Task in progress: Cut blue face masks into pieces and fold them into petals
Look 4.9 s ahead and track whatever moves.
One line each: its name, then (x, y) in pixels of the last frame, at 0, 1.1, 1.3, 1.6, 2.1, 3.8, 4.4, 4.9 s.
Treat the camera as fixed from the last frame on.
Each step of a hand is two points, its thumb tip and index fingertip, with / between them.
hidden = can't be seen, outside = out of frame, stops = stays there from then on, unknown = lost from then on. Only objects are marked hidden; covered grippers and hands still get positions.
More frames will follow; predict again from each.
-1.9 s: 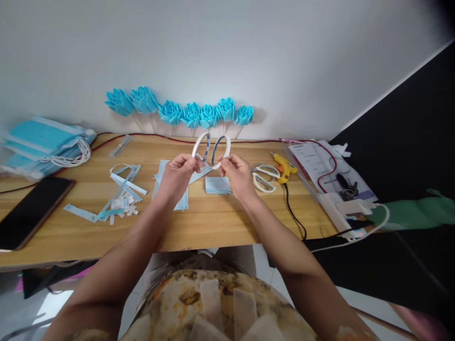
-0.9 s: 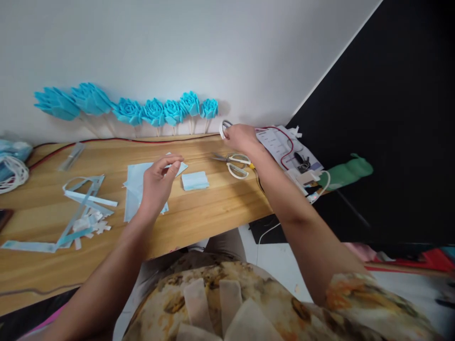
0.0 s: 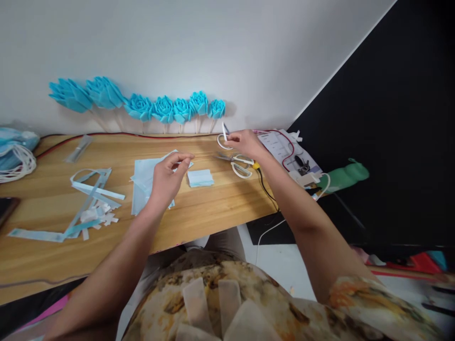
white tape roll: (225, 133) (180, 153) (181, 153) (186, 154) (188, 153) (235, 127) (225, 139) (226, 141)
pale blue face mask without loops: (149, 174) (149, 174) (149, 174) (149, 174) (149, 174) (149, 174) (149, 174) (157, 169)
left hand: (191, 158)/(194, 158) (194, 159)/(193, 160) (197, 159)/(195, 162) (198, 161)/(197, 162) (199, 162)/(198, 163) (196, 159)/(201, 159) (178, 147)/(184, 154) (132, 122)/(139, 125)
right hand: (224, 142)/(227, 146) (198, 164)/(200, 162) (198, 163)/(196, 160) (210, 143)/(209, 147) (213, 140)/(211, 143) (227, 131)/(229, 134) (215, 134)/(220, 135) unknown

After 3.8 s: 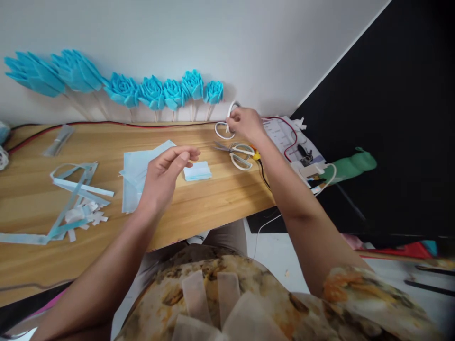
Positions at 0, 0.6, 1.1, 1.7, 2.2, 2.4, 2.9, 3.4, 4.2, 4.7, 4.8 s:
white tape roll: (234, 114) (223, 128) stops
pale blue face mask without loops: (146, 166) (146, 166) (151, 162) (159, 156) (175, 149) (176, 142) (183, 149) (181, 150) (180, 152) (196, 148) (195, 142)
left hand: (189, 151)/(195, 152) (168, 138)/(175, 146) (101, 106)/(112, 111) (174, 143)/(167, 120) (179, 148)/(174, 140) (171, 140)/(163, 138) (181, 148)/(170, 147) (175, 140)/(170, 148) (175, 142)/(175, 146) (191, 164)/(187, 163) (185, 154)/(180, 155)
right hand: (225, 118)/(227, 123) (213, 122)/(218, 124) unknown

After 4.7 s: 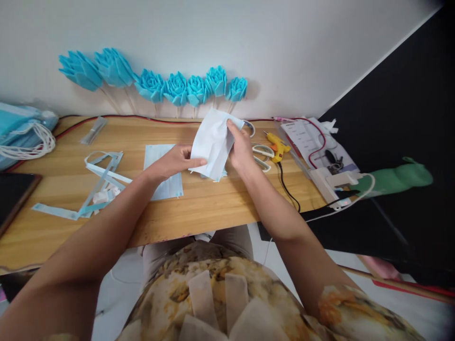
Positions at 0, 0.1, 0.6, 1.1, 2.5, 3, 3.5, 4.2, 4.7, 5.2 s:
pale blue face mask without loops: (214, 145) (213, 139) (198, 135) (196, 137) (173, 120) (183, 130) (178, 130) (188, 148) (188, 128) (149, 114)
white-handled scissors: (261, 156) (261, 156) (261, 156) (261, 156) (261, 156) (254, 156) (264, 146) (218, 123) (233, 128) (210, 134)
left hand: (208, 160)/(204, 159) (203, 150)/(197, 151) (178, 125)/(174, 128) (156, 106)/(176, 123) (188, 137)/(182, 138) (196, 139)/(180, 146) (188, 134)/(184, 138) (181, 129)/(191, 145) unknown
right hand: (227, 116)/(221, 123) (229, 116)/(223, 121) (224, 118)/(222, 130) (224, 120)/(229, 137) (221, 117)/(217, 127) (255, 157)/(253, 148) (257, 150)/(260, 131) (207, 131)/(215, 120) (215, 130)/(219, 124) (207, 138)/(201, 134)

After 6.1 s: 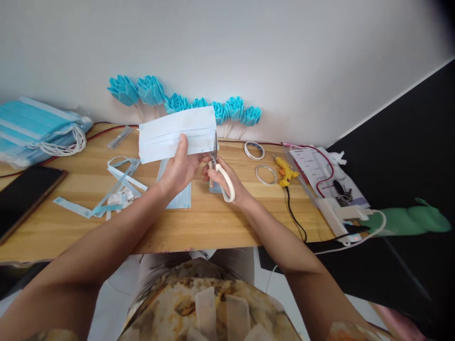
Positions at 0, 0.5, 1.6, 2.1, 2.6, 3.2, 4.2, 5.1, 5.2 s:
left hand: (182, 124)/(215, 137) (183, 123)/(212, 135) (185, 124)/(213, 135) (202, 144)/(201, 145) unknown
right hand: (206, 169)/(202, 162) (206, 167)/(203, 161) (207, 166)/(203, 162) (207, 168)/(203, 163) (211, 165)/(206, 163) (212, 165)/(209, 166) (210, 165)/(206, 161) (214, 163)/(214, 170) (213, 163)/(214, 171)

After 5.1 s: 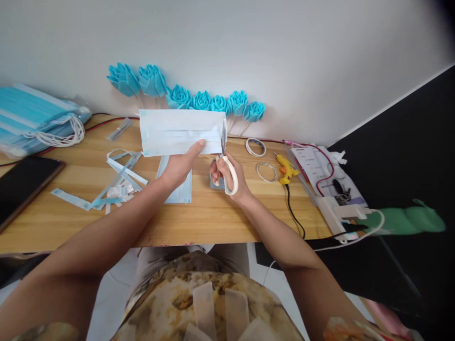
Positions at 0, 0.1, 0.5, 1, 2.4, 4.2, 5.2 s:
pale blue face mask without loops: (183, 132) (182, 132) (183, 132) (183, 132) (187, 135) (196, 141) (194, 140)
white-handled scissors: (225, 161) (225, 161) (225, 160) (224, 160) (228, 157) (235, 155) (233, 156)
left hand: (206, 138)/(205, 136) (205, 138)/(202, 134) (205, 139)/(200, 137) (205, 138)/(201, 137) (211, 145)/(207, 139) (216, 152)/(215, 157) (214, 148)/(214, 151)
right hand: (217, 158)/(216, 166) (216, 158)/(216, 166) (215, 157)/(214, 165) (219, 157)/(215, 166) (221, 154)/(221, 166) (229, 149)/(225, 161) (224, 151)/(223, 162)

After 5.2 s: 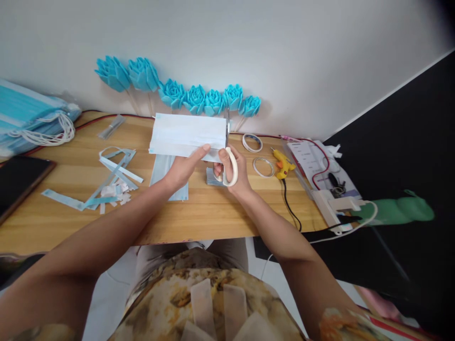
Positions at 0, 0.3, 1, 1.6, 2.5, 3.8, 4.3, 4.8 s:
pale blue face mask without loops: (188, 136) (182, 130) (166, 115) (158, 90) (152, 109) (182, 128) (181, 128) (178, 124)
white-handled scissors: (228, 152) (224, 152) (213, 157) (207, 163) (219, 158) (221, 155) stops
right hand: (219, 146)/(219, 158) (216, 148)/(217, 159) (208, 154)/(201, 153) (204, 163)/(192, 161) (212, 165)/(203, 156) (206, 161)/(207, 147) stops

